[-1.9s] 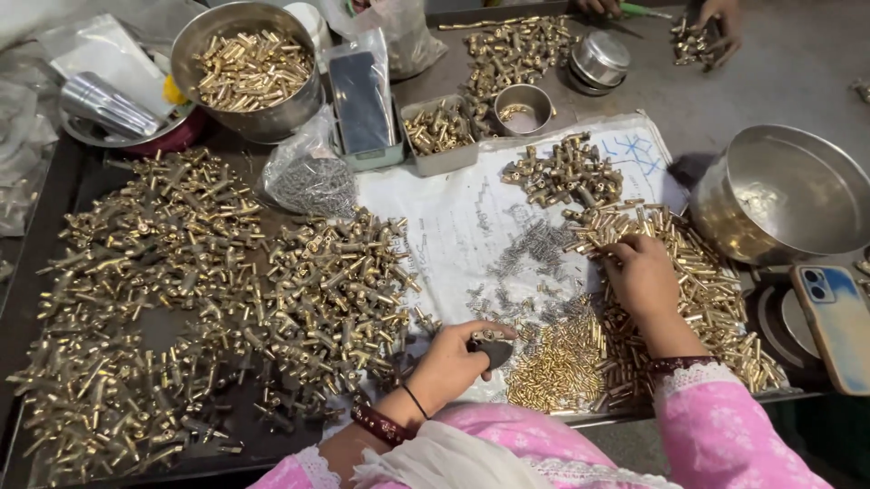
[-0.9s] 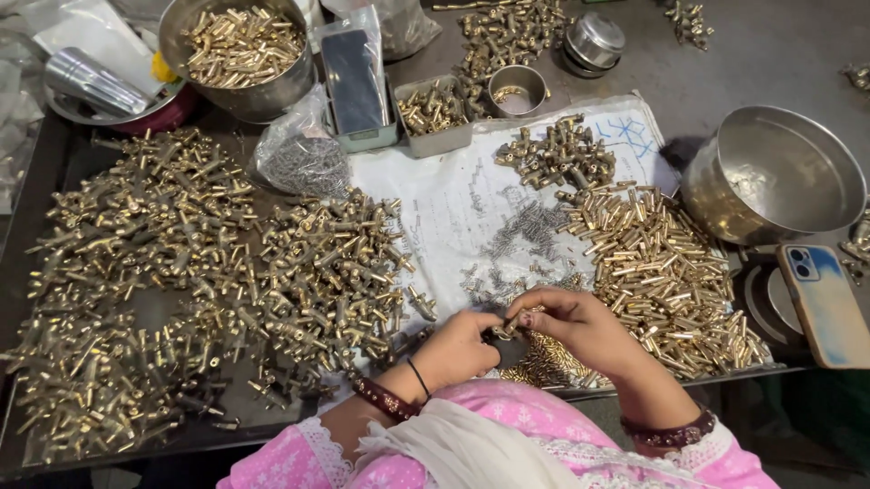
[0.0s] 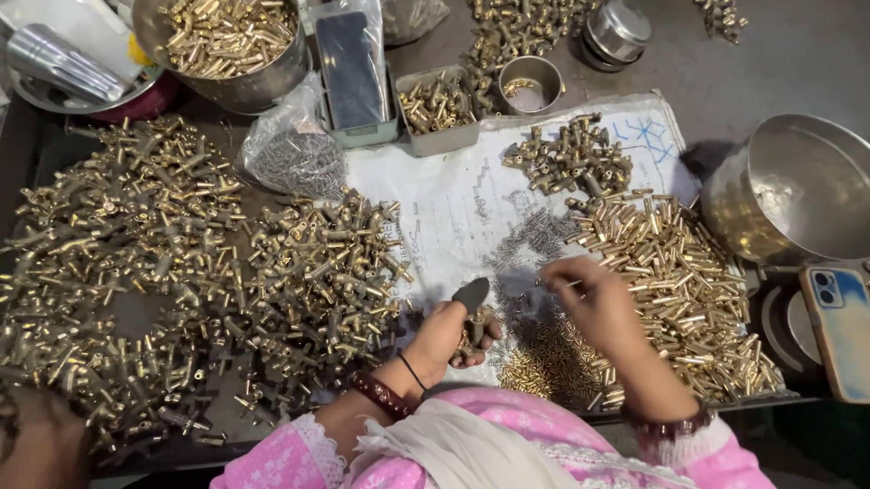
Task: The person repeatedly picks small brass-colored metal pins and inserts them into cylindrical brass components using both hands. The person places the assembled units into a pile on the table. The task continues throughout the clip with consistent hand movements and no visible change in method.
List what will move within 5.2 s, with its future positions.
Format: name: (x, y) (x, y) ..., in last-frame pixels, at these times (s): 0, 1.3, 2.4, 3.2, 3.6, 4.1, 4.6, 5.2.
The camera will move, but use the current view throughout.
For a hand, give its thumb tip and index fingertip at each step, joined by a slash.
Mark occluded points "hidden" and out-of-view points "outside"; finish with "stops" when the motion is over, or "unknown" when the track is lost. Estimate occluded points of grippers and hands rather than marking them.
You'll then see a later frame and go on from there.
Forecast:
handful of brass valve bodies: (474, 331) (474, 325) (483, 317) (485, 324) (481, 311) (490, 327) (465, 341) (462, 329)
short brass cylinder: hidden hidden hidden hidden (527, 259) (500, 319) hidden hidden
left hand: (477, 289)/(494, 333) (481, 275)/(509, 301) (483, 335)/(493, 319) (501, 339)/(504, 334) (484, 325)/(496, 316) (491, 350)/(503, 335) (475, 314)/(496, 317) (467, 294)/(489, 318)
right hand: (552, 285)/(545, 273) (586, 238)/(587, 224) (538, 290)/(534, 274) (576, 221)/(585, 210) (548, 265)/(541, 255) (511, 314)/(501, 306) (558, 284)/(551, 271) (537, 287)/(544, 275)

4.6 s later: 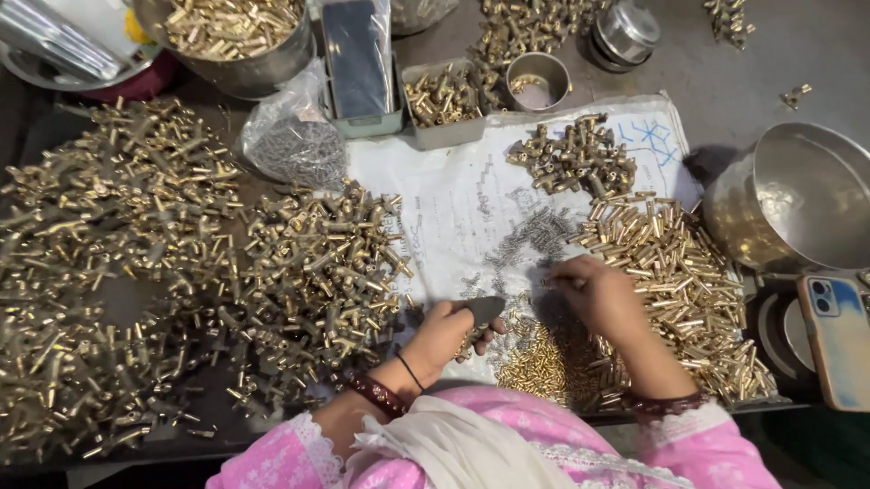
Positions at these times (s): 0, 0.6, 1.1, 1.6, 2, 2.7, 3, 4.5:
left hand: (482, 312)/(503, 316) (475, 291)/(496, 316) (458, 290)/(481, 297) (471, 297)/(486, 301) (388, 244)/(371, 206) (361, 192)/(356, 183) (368, 172)/(352, 172) (489, 362)/(507, 343)
right hand: (565, 285)/(558, 271) (543, 286)/(551, 275) (492, 317)/(490, 304) (488, 315)/(489, 304) (486, 326)/(486, 312) (556, 238)/(553, 229) (581, 191)/(582, 173) (553, 276)/(557, 271)

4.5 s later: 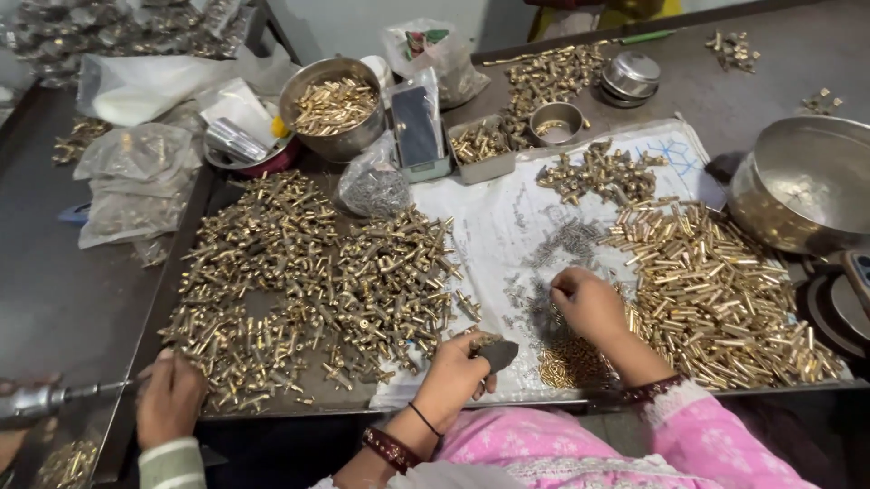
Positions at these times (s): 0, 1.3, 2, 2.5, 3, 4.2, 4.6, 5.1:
handful of brass valve bodies: (481, 341) (550, 300) (566, 329) (534, 304) (508, 269) (519, 319) (494, 280) (521, 330)
short brass cylinder: hidden hidden hidden hidden hidden (493, 233) (514, 242) (531, 313)
left hand: (489, 362)/(505, 346) (551, 321)/(567, 306) (569, 345)/(576, 332) (534, 324)/(557, 305) (511, 285)/(530, 266) (520, 333)/(533, 325) (497, 298)/(515, 286) (516, 351)/(533, 333)
right hand: (555, 295)/(560, 291) (588, 307)/(581, 294) (580, 323)/(576, 312) (595, 306)/(597, 291) (590, 262)/(596, 250) (516, 254)/(511, 243) (519, 249)/(518, 240) (544, 316)/(535, 305)

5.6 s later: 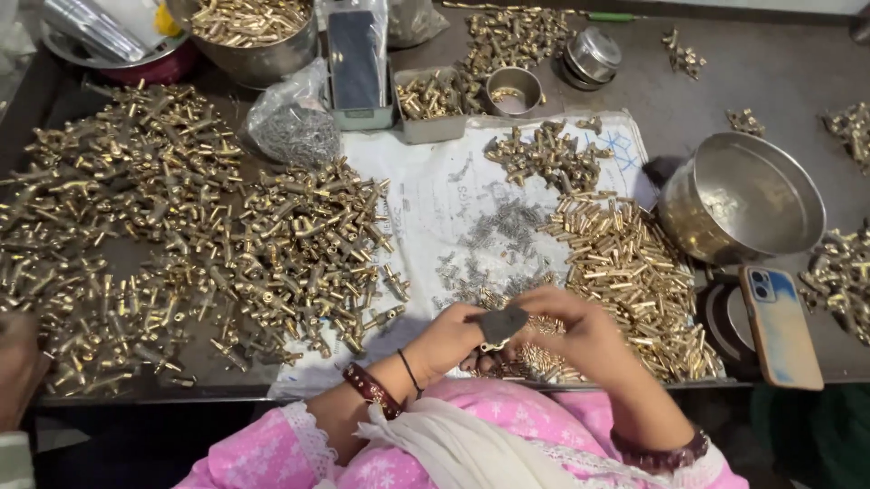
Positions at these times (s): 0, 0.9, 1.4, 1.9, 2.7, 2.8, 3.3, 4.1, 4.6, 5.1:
handful of brass valve bodies: (492, 345) (482, 303) (490, 314) (487, 302) (472, 286) (478, 298) (471, 297) (473, 302) hidden hidden
left hand: (500, 325)/(509, 338) (489, 281)/(498, 295) (480, 295)/(489, 323) (484, 273)/(500, 298) (475, 268)/(488, 301) (479, 273)/(493, 304) (470, 267)/(487, 281) (475, 273)/(487, 293) (332, 239)/(305, 208) (497, 326)/(515, 318)
right hand: (522, 327)/(517, 312) (496, 299)/(489, 280) (502, 310)/(501, 296) (511, 286)/(505, 277) (561, 267)/(563, 257) (549, 264)/(555, 254) (489, 279)/(487, 268) (485, 287)/(490, 276) (509, 308)/(508, 294) (581, 194)/(592, 182)

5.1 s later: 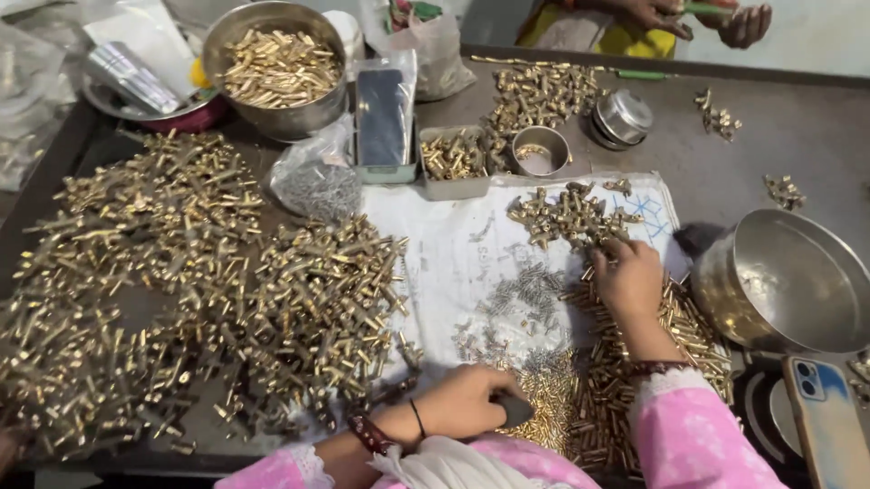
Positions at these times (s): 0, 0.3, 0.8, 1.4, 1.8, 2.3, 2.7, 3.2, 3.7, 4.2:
handful of brass valve bodies: hidden hidden (470, 337) (469, 381) (495, 394) (477, 368) (486, 375) (488, 389) (460, 383) (463, 369)
short brass cylinder: hidden hidden hidden hidden hidden hidden (592, 314) (490, 391) hidden hidden
left hand: (503, 407)/(522, 397) (492, 348)/(508, 342) (468, 362)/(480, 347) (477, 400)/(479, 382) (490, 420)/(505, 410) (475, 394)/(504, 373) (481, 401)/(507, 387) (481, 416)/(493, 407) (460, 355)/(477, 385) (462, 345)/(482, 374)
right hand: (596, 257)/(608, 245) (587, 254)/(595, 241) (486, 269)/(475, 259) (489, 379)/(485, 369) (506, 408)/(502, 403) (600, 326)/(603, 307) (596, 322)/(594, 305) (508, 389)/(501, 373) (547, 313)/(545, 302) (519, 332)/(524, 323)

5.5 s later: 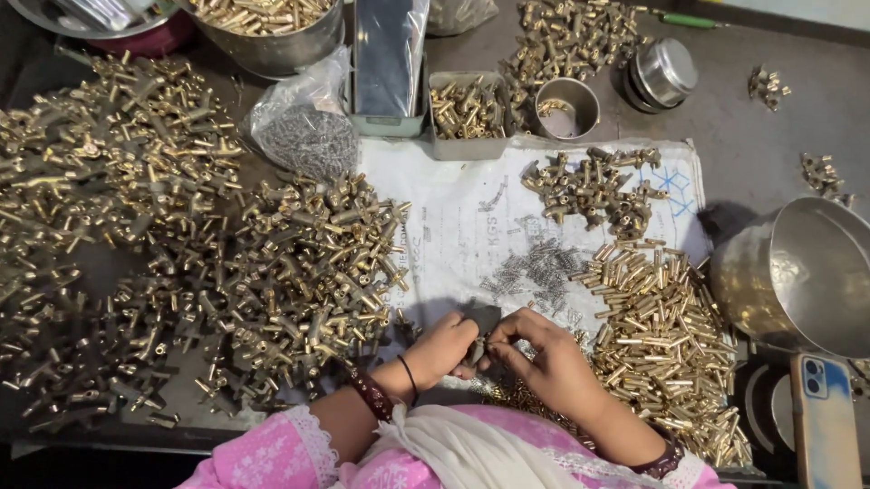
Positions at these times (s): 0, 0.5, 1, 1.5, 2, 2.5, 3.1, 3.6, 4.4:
small heap of brass valve bodies: (594, 190) (594, 190) (594, 190) (588, 195) (564, 218) stops
handful of brass valve bodies: hidden hidden hidden hidden hidden hidden hidden (530, 370) (551, 382)
left hand: (478, 325)/(494, 343) (483, 331)/(497, 349) (482, 330)/(490, 343) (468, 334)/(466, 349) (469, 346)/(495, 353) (483, 419)/(512, 403) (464, 417)/(472, 388) (526, 403)/(559, 378) (535, 415)/(554, 393)
right hand: (499, 351)/(500, 337) (498, 369)/(502, 356) (643, 211)/(664, 205) (628, 171)/(627, 161) (643, 233)/(633, 221) (610, 285)/(613, 280) (587, 331)/(584, 319) (606, 353)/(607, 337) (586, 410)/(584, 393)

